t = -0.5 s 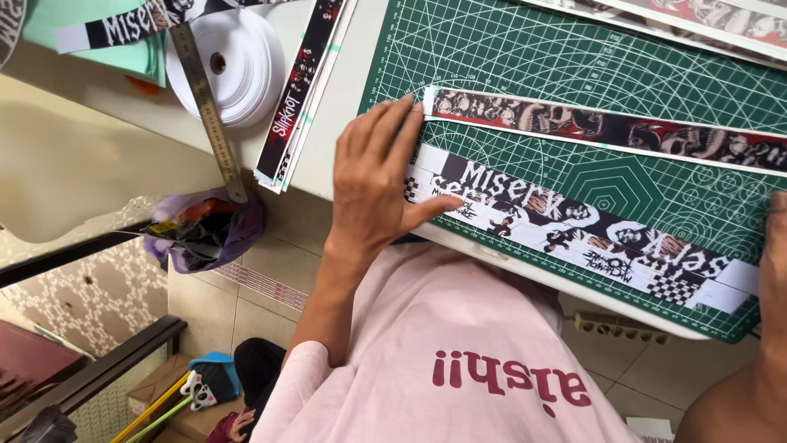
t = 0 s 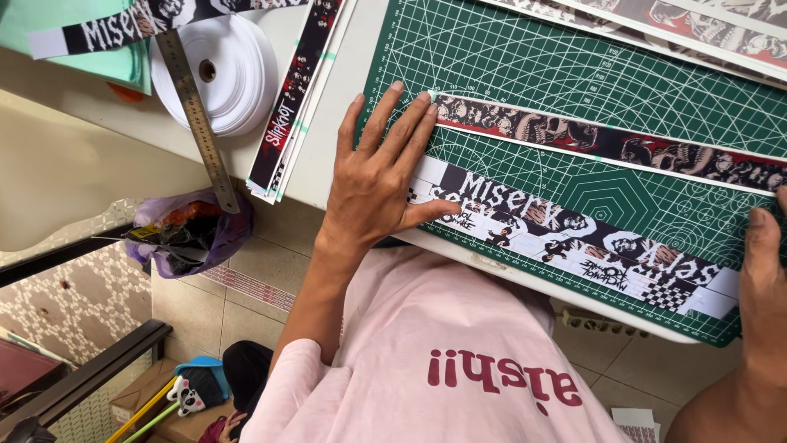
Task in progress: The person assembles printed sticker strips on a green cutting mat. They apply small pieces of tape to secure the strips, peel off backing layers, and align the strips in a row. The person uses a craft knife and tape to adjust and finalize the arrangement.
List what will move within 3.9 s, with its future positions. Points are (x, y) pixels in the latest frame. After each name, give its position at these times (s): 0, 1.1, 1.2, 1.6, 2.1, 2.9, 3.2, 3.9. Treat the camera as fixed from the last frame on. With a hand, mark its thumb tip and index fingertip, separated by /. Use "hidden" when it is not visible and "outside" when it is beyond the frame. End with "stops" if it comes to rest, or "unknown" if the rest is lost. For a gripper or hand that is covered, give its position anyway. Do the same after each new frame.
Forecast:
red and black skull-print strip: (607, 143) (616, 150) (613, 151) (614, 158) (612, 151) (599, 159) (587, 161) (590, 156)
left hand: (465, 212)/(430, 109) (487, 199)/(440, 125) (486, 202)/(442, 124) (484, 205)/(445, 126) (477, 189)/(438, 117) (519, 235)/(496, 142) (565, 261)/(559, 143) (565, 261)/(555, 141)
right hand: (758, 228)/(773, 215) outside outside outside outside (739, 209)/(754, 195) (599, 171)/(608, 154) (588, 171)/(603, 144)

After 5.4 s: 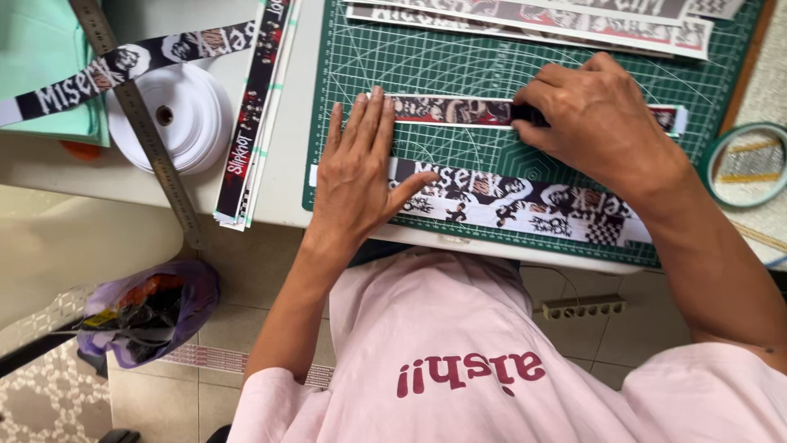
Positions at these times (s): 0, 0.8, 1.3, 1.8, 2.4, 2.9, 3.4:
red and black skull-print strip: (521, 113) (540, 107) (530, 110) (526, 111) (522, 108) (522, 114) (531, 110)
left hand: (439, 179)/(385, 101) (541, 195)/(527, 107) (534, 192)/(517, 111) (456, 181)/(418, 106) (486, 190)/(458, 109) (445, 178)/(398, 105) (409, 175)/(365, 101)
right hand: (519, 124)/(522, 104) (650, 167)/(674, 130) (646, 158)/(662, 135) (644, 164)/(660, 140) (640, 169)/(656, 142) (635, 160)/(656, 137) (641, 157)/(664, 133)

